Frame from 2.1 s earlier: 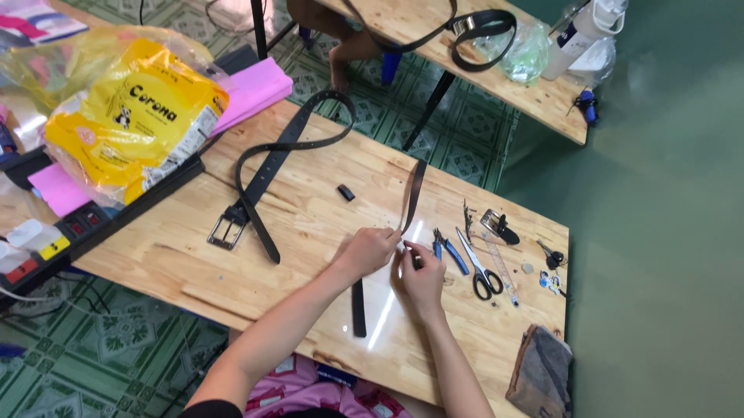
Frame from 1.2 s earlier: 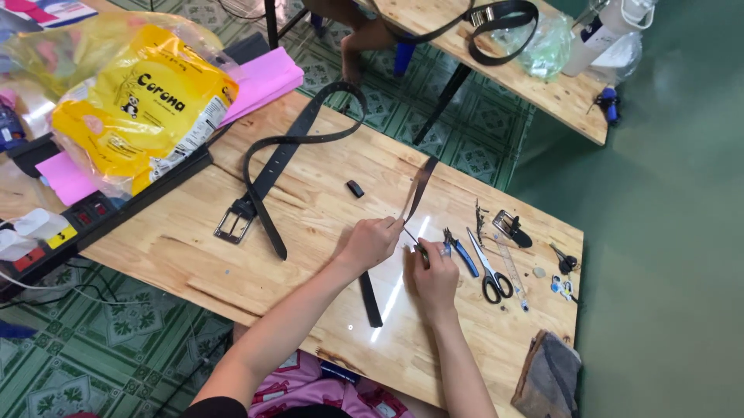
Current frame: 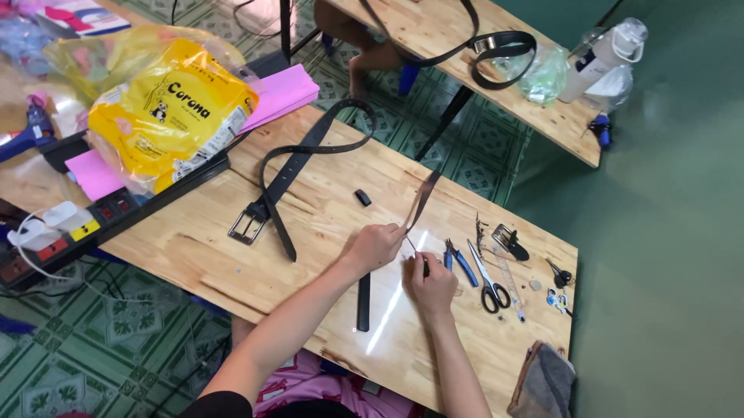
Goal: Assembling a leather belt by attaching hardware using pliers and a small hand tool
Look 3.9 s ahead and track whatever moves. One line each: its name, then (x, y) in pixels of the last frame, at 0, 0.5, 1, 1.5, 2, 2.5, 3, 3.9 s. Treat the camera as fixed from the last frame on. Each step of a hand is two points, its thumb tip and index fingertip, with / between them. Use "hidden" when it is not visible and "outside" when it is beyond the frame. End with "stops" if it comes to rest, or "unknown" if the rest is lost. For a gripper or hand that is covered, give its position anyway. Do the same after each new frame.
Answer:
left hand: (402, 238)/(407, 231) (400, 238)/(404, 234) (402, 233)/(406, 226) (401, 228)/(404, 223) (400, 225)/(403, 220) (399, 222)/(403, 226) (399, 224)/(401, 229) (403, 231)/(405, 227)
right hand: (413, 257)/(418, 257) (416, 255)/(416, 258) (494, 214)/(514, 192) (522, 202)/(521, 192) (410, 261)/(416, 245) (417, 259)/(416, 248) (415, 261)/(416, 251) (426, 262)/(423, 248)

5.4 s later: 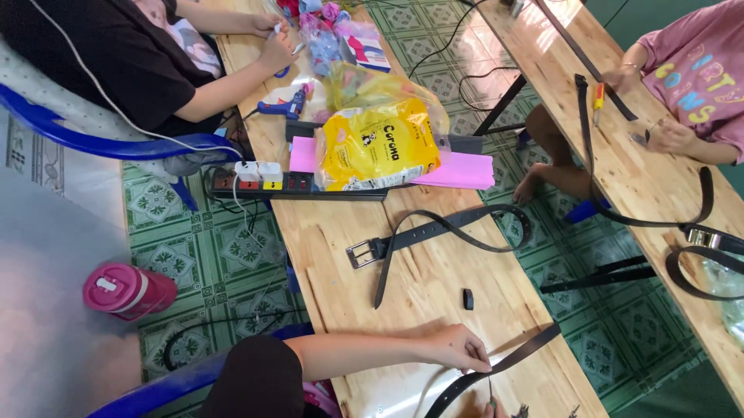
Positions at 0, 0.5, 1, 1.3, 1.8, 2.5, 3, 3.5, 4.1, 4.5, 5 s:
black leather strap without buckle: (493, 369) (489, 374) (487, 379) (484, 375) (481, 368) (494, 387) stops
small green-handled screwdriver: hidden hidden (487, 415) (489, 413) (485, 407) outside outside outside outside outside outside
left hand: (491, 371)/(488, 369) (487, 374)/(488, 372) (485, 380)/(486, 378) (488, 370)/(484, 372) (486, 373)/(484, 370) (491, 386)/(497, 383) (490, 389)/(499, 385) (489, 391)/(496, 386) stops

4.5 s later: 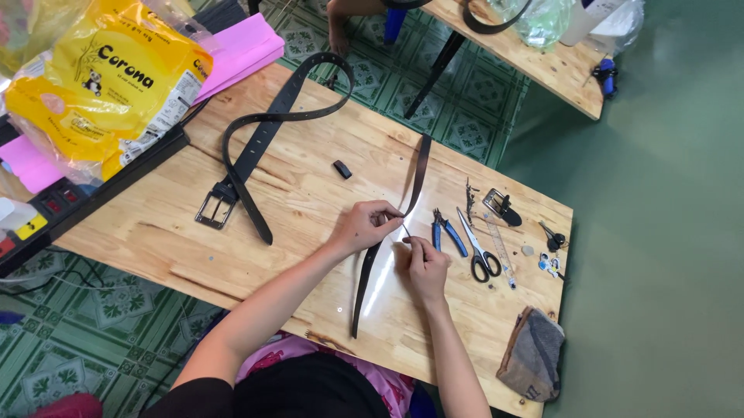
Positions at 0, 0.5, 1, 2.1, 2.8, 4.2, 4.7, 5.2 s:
black leather strap without buckle: (401, 217) (403, 216) (403, 219) (408, 221) (398, 205) (399, 204) (393, 199) (390, 201)
small green-handled screwdriver: (413, 240) (418, 243) (411, 239) (421, 247) (419, 234) (419, 232) (408, 213) (403, 213)
left hand: (399, 221)/(401, 216) (400, 221)/(402, 215) (401, 223)/(402, 216) (407, 227)/(408, 218) (397, 206)/(398, 201) (398, 206)/(398, 203) (391, 196)/(392, 188) (391, 198)/(395, 188)
right hand: (414, 239)/(403, 241) (411, 239)/(410, 236) (416, 240)/(407, 239) (414, 241)/(414, 237) (540, 163)/(536, 155) (586, 165)/(606, 148) (400, 229)/(402, 202) (411, 222)/(404, 211)

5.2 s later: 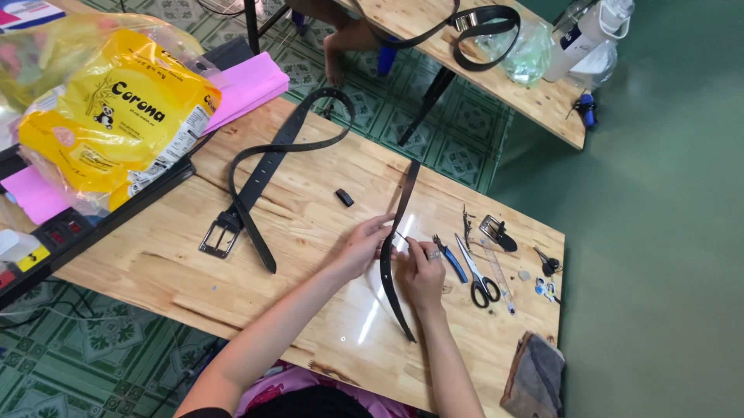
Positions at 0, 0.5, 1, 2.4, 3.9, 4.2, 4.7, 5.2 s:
black leather strap without buckle: (393, 230) (398, 235) (398, 237) (395, 235) (384, 239) (375, 293) (363, 297) (395, 285)
small green-handled screwdriver: (407, 242) (415, 255) (411, 255) (413, 257) hidden hidden (406, 288) (406, 288)
left hand: (394, 227)/(397, 216) (398, 233)/(397, 232) (396, 237)/(396, 232) (393, 232)/(394, 229) (379, 247)/(393, 225) (349, 319)/(380, 297) (301, 359)/(309, 352) (324, 327)/(333, 312)
right hand: (415, 250)/(407, 240) (411, 252)/(413, 251) (410, 253)/(405, 252) (408, 255)/(405, 253) (400, 259)/(405, 248) (403, 243)/(385, 237) (351, 300)/(348, 284) (428, 237)/(425, 227)

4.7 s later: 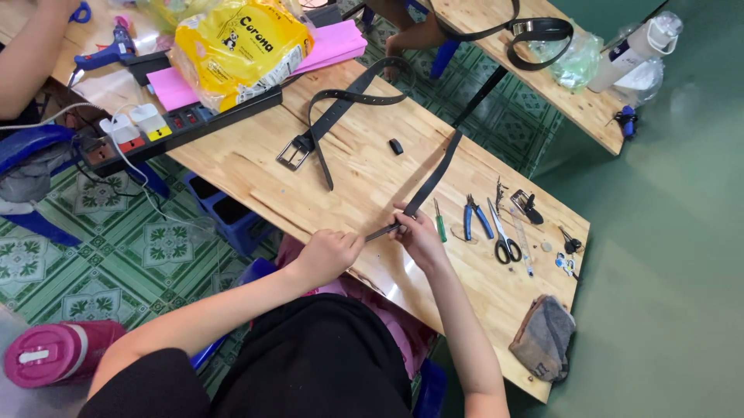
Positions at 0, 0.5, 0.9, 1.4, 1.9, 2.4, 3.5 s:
black leather strap without buckle: (409, 210) (438, 204) (450, 196) (448, 200) (437, 203) (441, 201) (428, 183)
left hand: (351, 246)/(359, 242) (378, 215)/(386, 206) (403, 209)/(402, 216) (385, 212)/(387, 216) (357, 211)/(381, 175) (378, 226)/(392, 214) (350, 214)/(359, 203)
right hand: (397, 215)/(395, 204) (471, 177)/(469, 169) (512, 169)/(510, 162) (530, 173)/(530, 168) (503, 156)/(500, 147) (500, 169)/(497, 164) (436, 184)/(441, 169)

